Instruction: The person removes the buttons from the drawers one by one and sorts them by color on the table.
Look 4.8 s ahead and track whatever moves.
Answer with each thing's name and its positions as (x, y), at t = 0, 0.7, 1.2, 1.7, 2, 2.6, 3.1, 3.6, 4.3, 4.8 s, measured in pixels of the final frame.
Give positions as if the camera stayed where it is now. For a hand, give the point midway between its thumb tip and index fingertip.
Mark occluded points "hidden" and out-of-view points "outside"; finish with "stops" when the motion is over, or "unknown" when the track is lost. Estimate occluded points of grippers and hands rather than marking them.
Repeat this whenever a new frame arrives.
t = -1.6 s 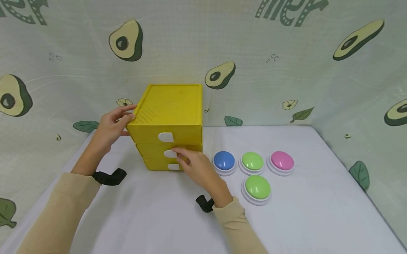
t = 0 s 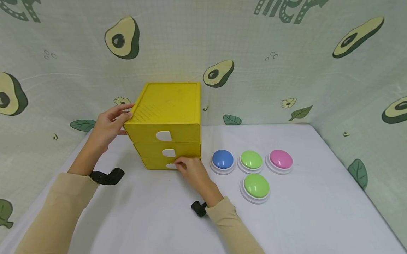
yellow drawer with white handle: (170, 164) (170, 165) (170, 166) (170, 169) (170, 170) (170, 175) (169, 176) (168, 179) (167, 183) (167, 183)
right hand: (174, 167) (175, 169) (174, 173) (175, 177) (175, 180) (174, 189) (174, 193) (172, 202) (170, 209) (170, 214)

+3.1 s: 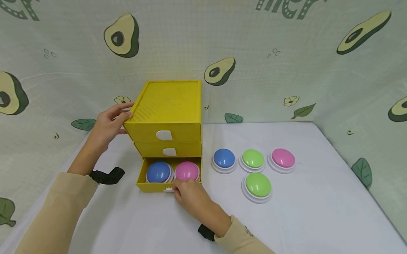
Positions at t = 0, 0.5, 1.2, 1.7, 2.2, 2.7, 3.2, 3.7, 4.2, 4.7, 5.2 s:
blue button with white base: (159, 174) (159, 174) (159, 174) (159, 174) (159, 174) (159, 174) (153, 189) (153, 189) (154, 188) stops
right hand: (174, 193) (173, 202) (171, 209) (171, 214) (163, 207) (154, 189) (149, 189) stops

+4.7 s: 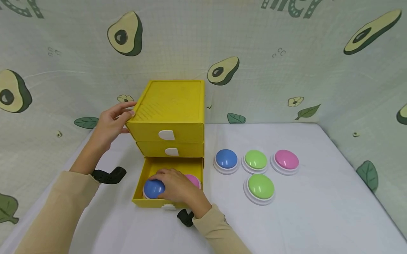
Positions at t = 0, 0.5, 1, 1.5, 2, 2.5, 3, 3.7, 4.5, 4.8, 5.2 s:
blue button with white base: (156, 188) (155, 186) (155, 182) (161, 180) (177, 180) (198, 179) (217, 178) (225, 187) stops
right hand: (151, 193) (151, 190) (150, 185) (156, 183) (174, 183) (196, 181) (215, 181) (224, 188) stops

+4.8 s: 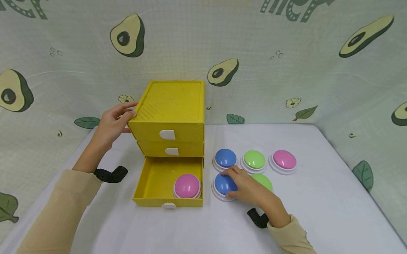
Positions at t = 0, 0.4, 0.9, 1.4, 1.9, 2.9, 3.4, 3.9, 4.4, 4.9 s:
pink button with white base: (188, 187) (188, 187) (188, 187) (188, 187) (188, 187) (188, 187) (187, 188) (186, 187) (186, 183) (187, 176)
right hand: (226, 187) (226, 187) (225, 187) (221, 184) (205, 187) (186, 189) (183, 192) (182, 193) (180, 192) (180, 183)

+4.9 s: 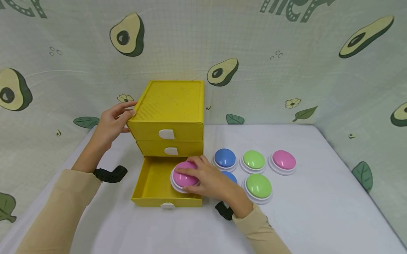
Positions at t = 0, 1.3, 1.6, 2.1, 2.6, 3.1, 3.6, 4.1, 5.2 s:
pink button with white base: (186, 176) (231, 173) (244, 172) (261, 176) (275, 181) (287, 185) (293, 188) stops
right hand: (179, 183) (227, 176) (242, 176) (260, 180) (275, 186) (287, 189) (292, 191) stops

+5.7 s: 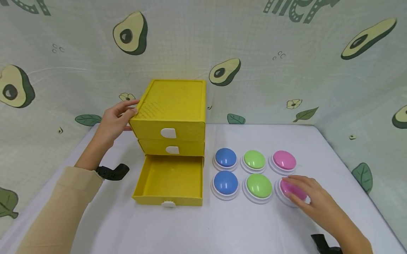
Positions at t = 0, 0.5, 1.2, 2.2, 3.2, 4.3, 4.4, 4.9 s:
right hand: (287, 191) (237, 198) (192, 207) (166, 212) (171, 209) (171, 201) (171, 200) (172, 196)

